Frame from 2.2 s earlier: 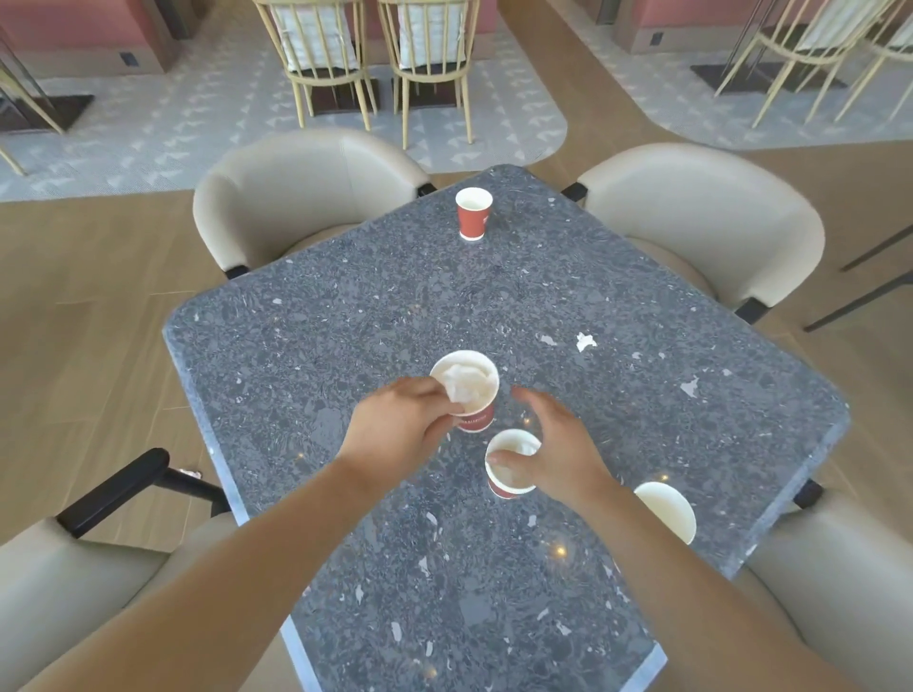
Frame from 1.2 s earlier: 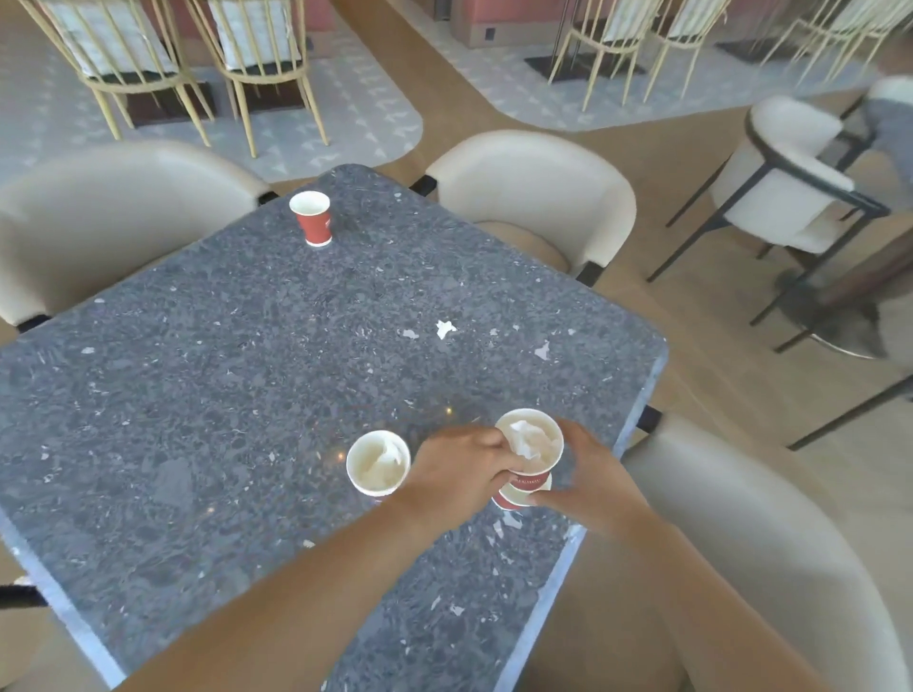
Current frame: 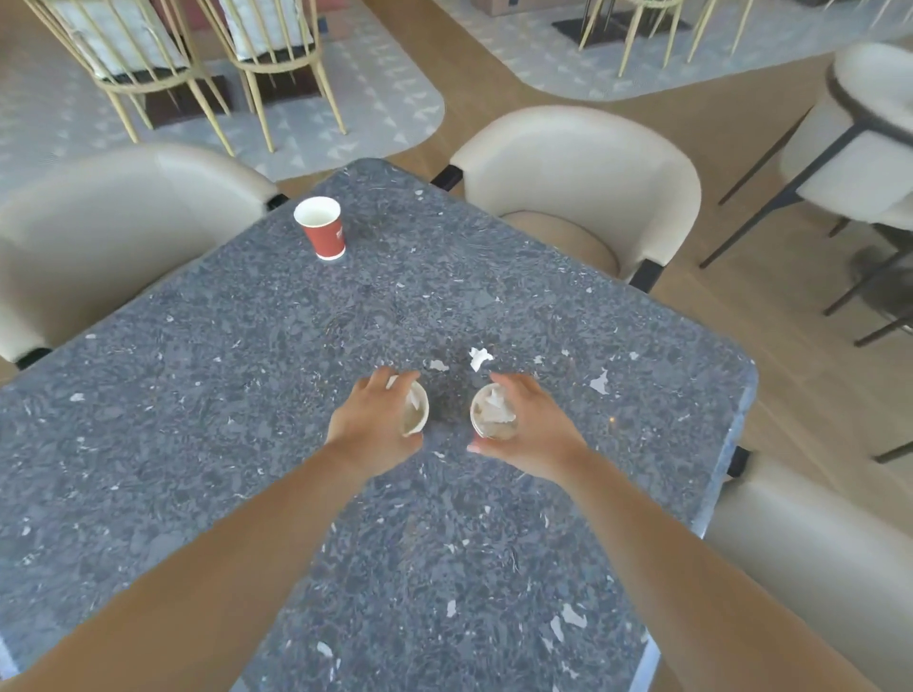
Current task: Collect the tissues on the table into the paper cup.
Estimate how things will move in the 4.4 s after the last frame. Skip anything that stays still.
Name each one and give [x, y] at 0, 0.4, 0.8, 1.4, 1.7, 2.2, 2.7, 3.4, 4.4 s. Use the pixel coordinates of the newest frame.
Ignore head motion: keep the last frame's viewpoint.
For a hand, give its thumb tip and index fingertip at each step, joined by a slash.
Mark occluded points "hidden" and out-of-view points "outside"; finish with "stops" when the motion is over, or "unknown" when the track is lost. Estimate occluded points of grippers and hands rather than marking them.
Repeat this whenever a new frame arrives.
red paper cup stack with tissues: [495, 412] [504, 420] [504, 420] [497, 419] [476, 476] outside hidden hidden hidden
red paper cup stack with tissues: [409, 407] [417, 370] [428, 366] [407, 471] [362, 566] outside hidden hidden hidden
red paper cup: [495, 485] [494, 442] [491, 444] [487, 447] [462, 510] outside hidden hidden hidden
left hand: [425, 431]/[415, 369] [432, 393]/[409, 330] [446, 390]/[418, 333] [429, 493]/[404, 423] [387, 587]/[363, 505] outside unknown
right hand: [468, 441]/[489, 373] [504, 339]/[495, 330] [483, 360]/[475, 357] [479, 432]/[479, 428] [454, 515]/[456, 492] outside unknown

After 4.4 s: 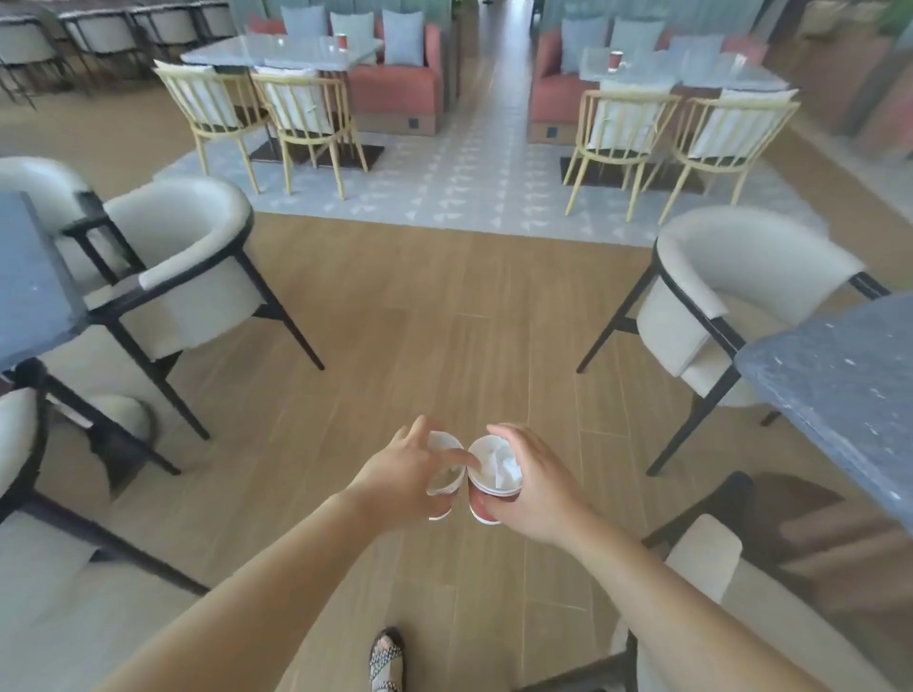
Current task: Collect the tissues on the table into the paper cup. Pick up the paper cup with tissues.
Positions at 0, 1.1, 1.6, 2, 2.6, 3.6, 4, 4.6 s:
red paper cup stack with tissues: [494, 472] [855, 350] [879, 357] [868, 350] stops
red paper cup stack with tissues: [442, 472] [815, 339] [838, 343] [825, 337] stops
red paper cup: [486, 505] [831, 358] [856, 368] [845, 359] stops
twisted white tissue strip: [525, 485] [525, 485] [525, 485] [525, 485] [525, 485] [535, 472] [571, 404] [727, 247]
left hand: [450, 497]/[480, 460] [812, 347]/[844, 320] [834, 351]/[860, 323] [715, 322]/[729, 306] [562, 428]/[571, 420] [530, 468]/[528, 468] [568, 399]/[568, 399] [725, 251]/[726, 252]
right hand: [471, 494]/[487, 425] [830, 350]/[874, 336] [844, 358]/[884, 345] [717, 327]/[733, 316] [568, 438]/[576, 432] [539, 472]/[540, 473] [575, 410]/[576, 410] [724, 261]/[728, 253]

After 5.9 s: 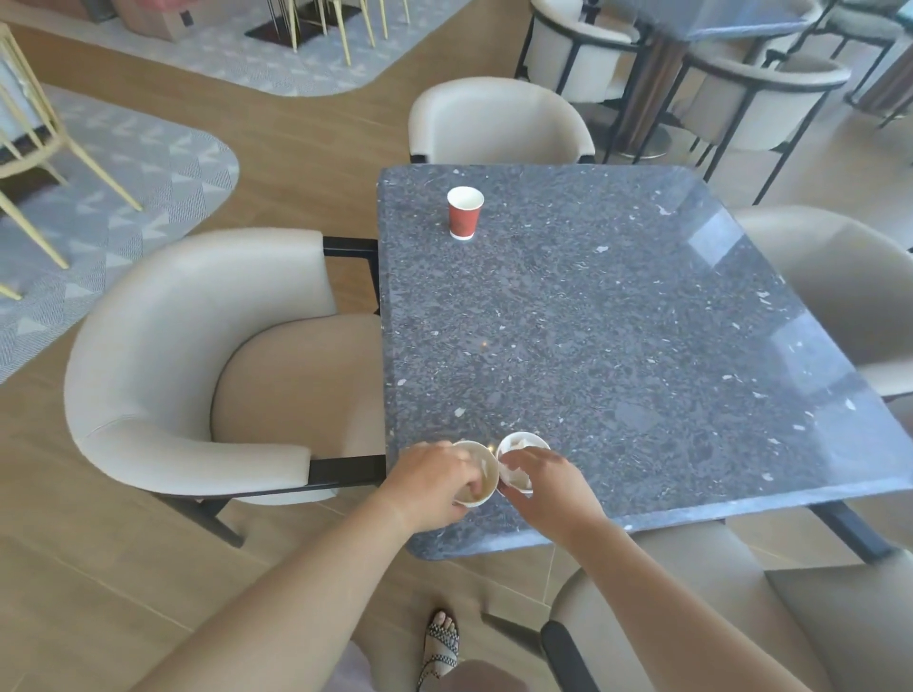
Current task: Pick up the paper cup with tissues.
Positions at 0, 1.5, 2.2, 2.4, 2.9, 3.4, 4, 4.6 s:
red paper cup stack with tissues: [522, 459] [458, 150] [462, 185] [467, 183] [466, 190] [472, 197] [486, 193] [474, 211]
red paper cup stack with tissues: [474, 474] [416, 170] [434, 194] [439, 193] [435, 194] [440, 206] [442, 196] [419, 216]
red paper cup: [464, 211] [464, 211] [464, 211] [461, 212] [463, 218] [465, 227] [474, 229] [463, 253]
left hand: [468, 500]/[477, 486] [407, 173]/[415, 174] [435, 216]/[438, 192] [438, 215]/[441, 191] [435, 215]/[434, 192] [440, 225]/[436, 195] [450, 215]/[441, 175] [432, 237]/[410, 174]
right hand: [501, 483]/[500, 462] [468, 170]/[468, 166] [460, 203]/[471, 181] [457, 204]/[481, 178] [452, 210]/[486, 185] [456, 213]/[487, 193] [469, 219]/[495, 193] [457, 236]/[488, 208]

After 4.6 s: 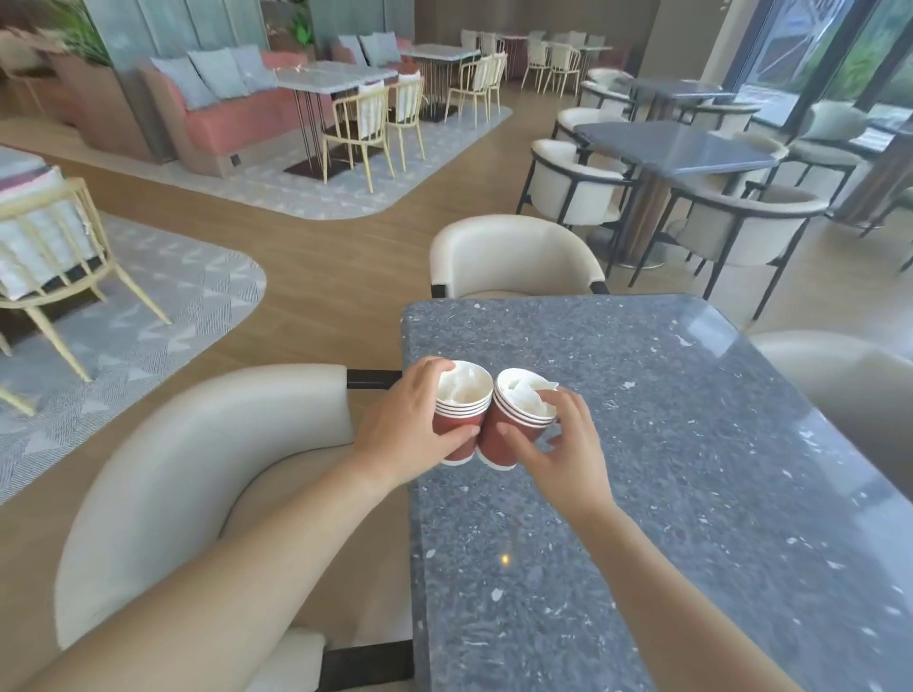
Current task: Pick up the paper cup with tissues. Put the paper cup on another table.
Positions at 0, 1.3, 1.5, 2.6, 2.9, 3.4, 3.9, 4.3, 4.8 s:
red paper cup stack with tissues: [521, 408] outside outside outside outside outside outside outside outside
red paper cup stack with tissues: [461, 407] outside outside outside outside outside outside outside outside
red paper cup: [505, 438] outside outside outside outside outside outside hidden hidden
left hand: [475, 429]/[452, 365] outside outside outside outside outside outside outside outside
right hand: [502, 429]/[532, 396] outside outside outside outside outside outside outside outside

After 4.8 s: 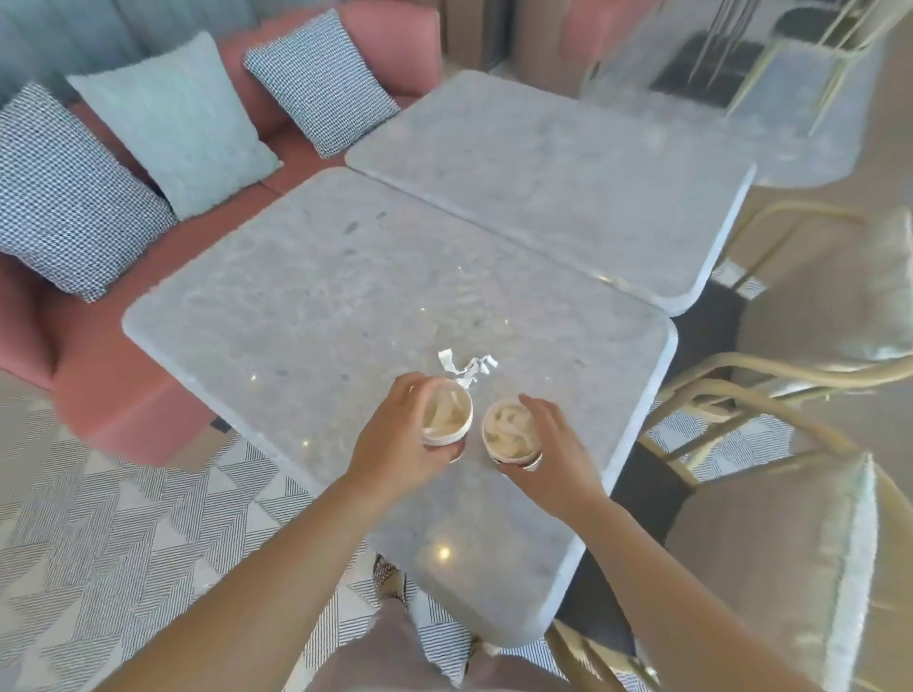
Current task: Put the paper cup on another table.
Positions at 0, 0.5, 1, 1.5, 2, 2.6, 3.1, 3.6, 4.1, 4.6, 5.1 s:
red paper cup stack with tissues: [512, 432] [493, 398] [522, 367] [530, 341] stops
red paper cup stack with tissues: [445, 417] [394, 380] [415, 355] [421, 334] [418, 327] stops
red paper cup: [511, 459] [488, 420] [508, 380] [498, 346] stops
curled white tissue strip: [468, 367] [468, 367] [468, 367] [468, 367] [468, 367] [468, 367] [468, 367] [480, 369] [448, 364] [501, 334] [421, 331]
left hand: [465, 445]/[456, 386] [399, 406]/[398, 350] [421, 379]/[420, 326] [420, 356]/[424, 308] [411, 358]/[416, 316] [390, 371]/[402, 337] [400, 347]/[408, 327] [472, 365]/[479, 347] [486, 364]/[501, 353] [497, 315]/[512, 315] [416, 323]/[423, 308]
right hand: [494, 461]/[521, 395] [475, 424]/[518, 375] [499, 386]/[552, 351] [474, 368]/[499, 330] [450, 386]/[456, 355] [453, 396]/[440, 392] [451, 325]/[455, 303] [501, 376]/[505, 333] [518, 355]/[534, 312] [521, 353]/[537, 314] [458, 383]/[458, 357]

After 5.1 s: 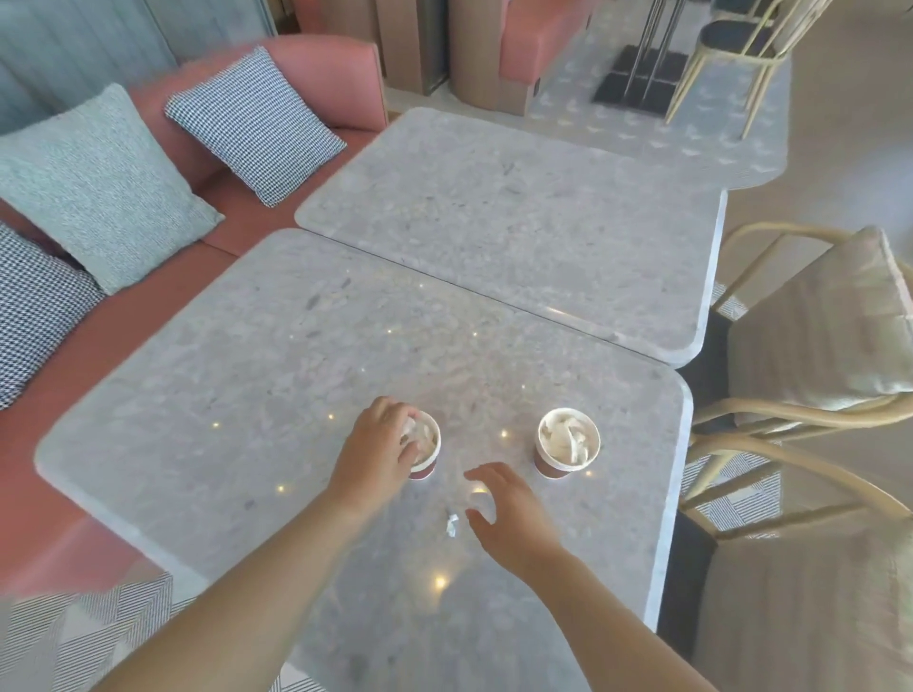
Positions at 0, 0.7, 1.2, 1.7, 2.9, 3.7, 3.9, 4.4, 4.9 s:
red paper cup stack with tissues: [566, 442] [566, 442] [566, 442] [570, 441] [566, 459] [429, 567] outside hidden hidden
red paper cup stack with tissues: [419, 444] [413, 443] [485, 454] [493, 446] [498, 455] [360, 599] outside hidden hidden
red paper cup: [552, 464] [552, 464] [552, 464] [561, 469] [567, 491] [443, 663] outside hidden hidden
small white tissue scrap: [452, 525] [471, 512] [555, 434] hidden hidden hidden hidden hidden hidden
left hand: [411, 443]/[416, 422] [407, 466]/[420, 456] [472, 474]/[490, 461] [462, 449]/[475, 445] [492, 476]/[508, 472] [358, 661]/[362, 623] outside unknown
right hand: [469, 507]/[464, 472] [461, 501]/[456, 509] [561, 441]/[553, 433] [562, 474]/[542, 455] [565, 486]/[552, 478] [439, 582]/[419, 574] outside unknown

